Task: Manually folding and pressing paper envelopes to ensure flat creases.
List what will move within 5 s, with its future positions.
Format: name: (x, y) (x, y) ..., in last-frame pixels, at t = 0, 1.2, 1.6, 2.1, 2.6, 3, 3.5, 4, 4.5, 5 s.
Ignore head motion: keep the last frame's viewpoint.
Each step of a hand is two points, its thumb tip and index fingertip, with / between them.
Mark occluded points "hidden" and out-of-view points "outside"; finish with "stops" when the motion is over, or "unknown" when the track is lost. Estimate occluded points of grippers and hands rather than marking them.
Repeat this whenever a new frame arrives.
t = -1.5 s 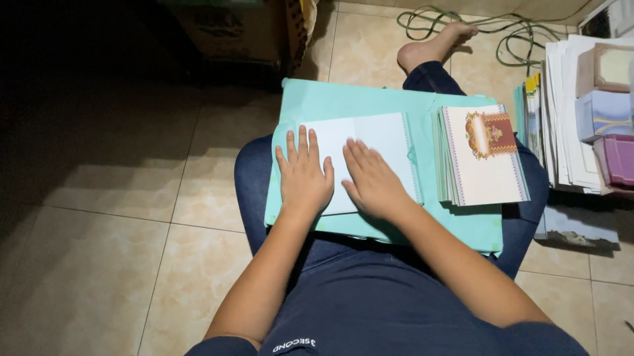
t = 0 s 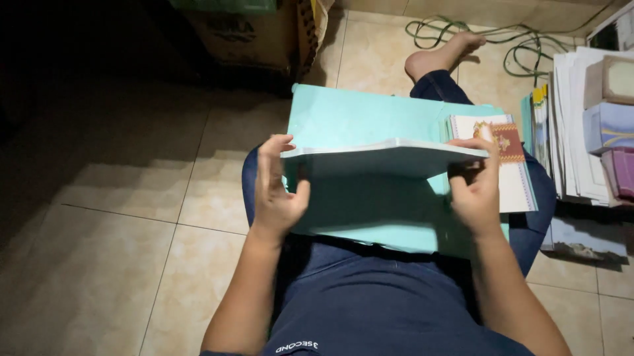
stack of unfolded teal-edged envelopes: (384, 158) (360, 160) (362, 165) (361, 166) (361, 166) (361, 166) (361, 166) hidden hidden hidden
cream envelope with red-gold ornament: (498, 160) (498, 160) (498, 160) (498, 160) (498, 160) (498, 160) (499, 150) (379, 161) (364, 169) (363, 170)
left hand: (301, 176)/(291, 133) (302, 161)/(291, 150) (340, 174)/(336, 152) (342, 176)/(335, 149) (345, 174)/(334, 147) (344, 173)/(333, 145) (342, 173)/(331, 144) (332, 161)/(333, 180) (318, 166)/(309, 162) (317, 165)/(306, 165)
right hand: (453, 175)/(463, 143) (424, 167)/(432, 143) (420, 171)/(430, 145) (370, 161)/(357, 133) (376, 171)/(361, 144) (392, 183)/(382, 159) (502, 182)/(547, 171) (347, 211)/(345, 190) (371, 221)/(377, 180) (375, 218)/(382, 178)

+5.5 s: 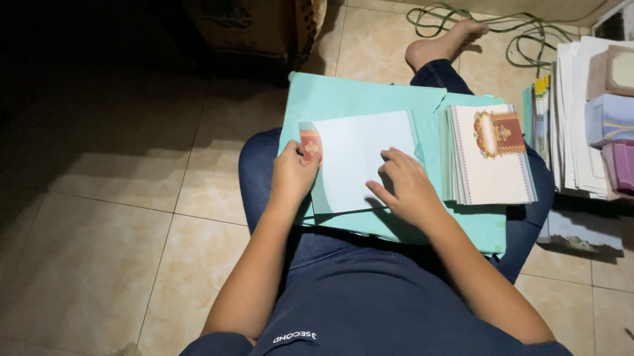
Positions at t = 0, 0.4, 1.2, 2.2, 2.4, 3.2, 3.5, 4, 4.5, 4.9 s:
left hand: (316, 157)/(305, 156) (327, 164)/(295, 142) (341, 163)/(324, 134) (342, 161)/(327, 134) (342, 161)/(325, 134) (341, 159)/(325, 133) (340, 158)/(324, 132) (340, 157)/(323, 132) (339, 157)/(322, 130) (350, 184)/(342, 153)
right hand: (367, 184)/(379, 173) (360, 174)/(362, 154) (355, 174)/(359, 146) (346, 153)/(356, 122) (352, 185)/(360, 152) (346, 172)/(356, 140) (344, 151)/(356, 121) (344, 142)/(353, 113) (351, 187)/(358, 154) (345, 141)/(357, 113)

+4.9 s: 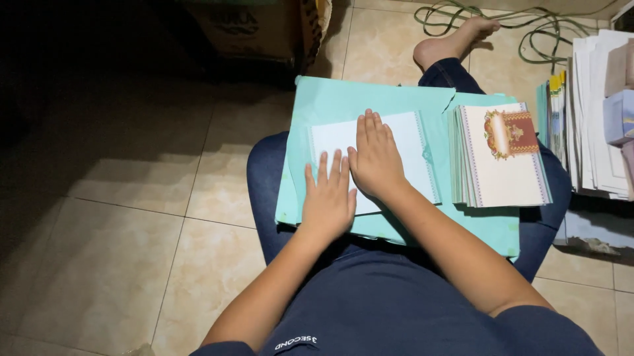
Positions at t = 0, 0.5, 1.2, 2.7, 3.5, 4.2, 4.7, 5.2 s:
cream envelope with red-gold ornament: (505, 154) (505, 154) (505, 154) (505, 154) (505, 154) (505, 154) (505, 146) (377, 168)
left hand: (355, 189)/(347, 159) (336, 160)/(322, 133) (335, 161)/(321, 134) (337, 166)/(323, 140) (332, 170)/(322, 143) (331, 170)/(322, 142) (331, 175)/(337, 155) (327, 172)/(324, 174)
right hand: (350, 147)/(361, 119) (350, 172)/(362, 142) (353, 183)/(362, 152) (349, 159)/(361, 131) (348, 154)/(355, 124) (494, 189)/(538, 174) (531, 179)/(542, 169) (348, 234)/(354, 203)

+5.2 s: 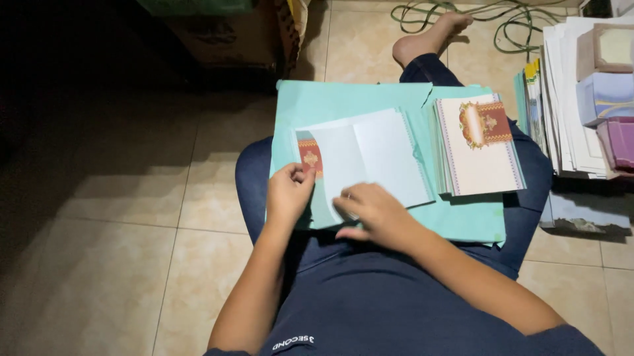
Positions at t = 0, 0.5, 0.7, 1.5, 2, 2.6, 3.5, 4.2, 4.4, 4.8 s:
cream envelope with red-gold ornament: (361, 166) (349, 166) (349, 166) (348, 166) (350, 167) (347, 170) (348, 164) stops
left hand: (312, 174)/(309, 176) (298, 170)/(294, 173) (299, 170)/(293, 173) (301, 171)/(292, 175) (304, 181)/(279, 156) (282, 162)/(282, 135) (332, 164)/(317, 136) stops
right hand: (334, 234)/(339, 203) (363, 213)/(360, 180) (363, 212)/(360, 178) (362, 214)/(360, 178) (361, 214)/(358, 178) (360, 216)/(356, 177) (337, 158)/(342, 129) (335, 165)/(340, 134) (341, 184)/(345, 153) (332, 143)/(335, 115)

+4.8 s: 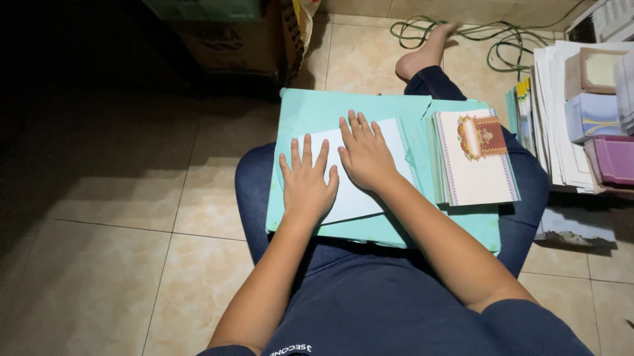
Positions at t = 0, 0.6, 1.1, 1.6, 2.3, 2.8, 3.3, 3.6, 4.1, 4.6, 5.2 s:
left hand: (335, 167)/(326, 144) (337, 167)/(329, 141) (340, 175)/(334, 147) (336, 165)/(321, 138) (322, 169)/(307, 144) (323, 171)/(308, 145) (326, 172)/(307, 146) (326, 160)/(301, 135) (322, 174)/(306, 147) (326, 175)/(307, 148) (327, 177)/(308, 149)
right hand: (340, 148)/(343, 120) (340, 149)/(345, 121) (346, 173)/(352, 142) (344, 169)/(351, 140) (342, 162)/(350, 134) (337, 145)/(346, 118) (342, 165)/(349, 136) (342, 154)/(350, 127) (343, 155)/(351, 127) (339, 146)/(349, 118) (343, 164)/(355, 135)

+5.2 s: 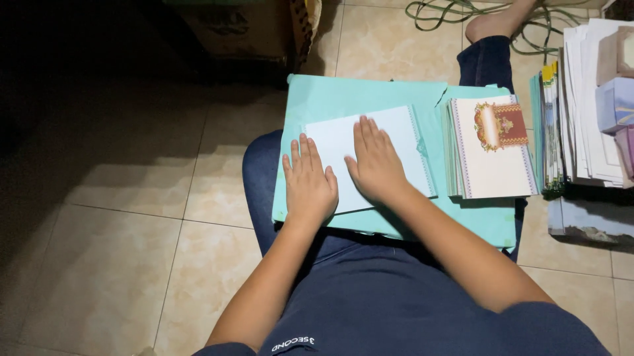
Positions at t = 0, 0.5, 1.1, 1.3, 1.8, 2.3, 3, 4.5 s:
cream envelope with red-gold ornament: (494, 146) (494, 146) (494, 146) (494, 146) (497, 136) (384, 159) (361, 161) (361, 159)
left hand: (330, 169)/(311, 141) (329, 157)/(309, 130) (325, 167)/(313, 140) (324, 169)/(311, 140) (326, 169)/(314, 140) (343, 170)/(338, 175) (309, 169)/(306, 174) (344, 169)/(326, 143)
right hand: (347, 156)/(359, 126) (342, 140)/(353, 112) (418, 196)/(418, 176) (499, 172)/(560, 149) (526, 166)/(541, 159) (339, 220)/(340, 197) (368, 209)/(368, 175) (356, 195)/(362, 162)

